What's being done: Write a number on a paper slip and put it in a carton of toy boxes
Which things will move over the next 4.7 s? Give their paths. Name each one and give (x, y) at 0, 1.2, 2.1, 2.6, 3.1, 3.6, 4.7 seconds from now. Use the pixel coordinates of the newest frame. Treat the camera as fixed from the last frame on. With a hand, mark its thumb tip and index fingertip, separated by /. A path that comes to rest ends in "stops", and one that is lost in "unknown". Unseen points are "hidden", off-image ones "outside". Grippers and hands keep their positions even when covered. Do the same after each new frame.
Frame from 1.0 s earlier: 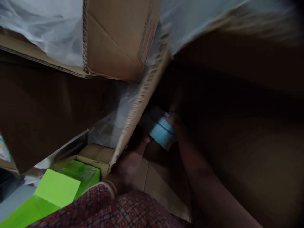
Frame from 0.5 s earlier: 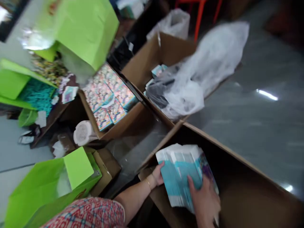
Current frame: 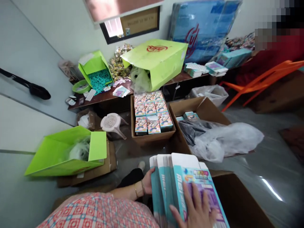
stack of flat teal toy box sleeves: (186, 190) (141, 103) (126, 81) (130, 80) (132, 82) hidden hidden
cardboard carton filled with toy boxes: (152, 116) (152, 116) (152, 116) (155, 118) (157, 124) (154, 116) (151, 106)
left hand: (155, 167)/(168, 176) (129, 104)/(137, 106) (126, 80)/(125, 79) (130, 78)/(128, 77) (130, 83)/(125, 83) unknown

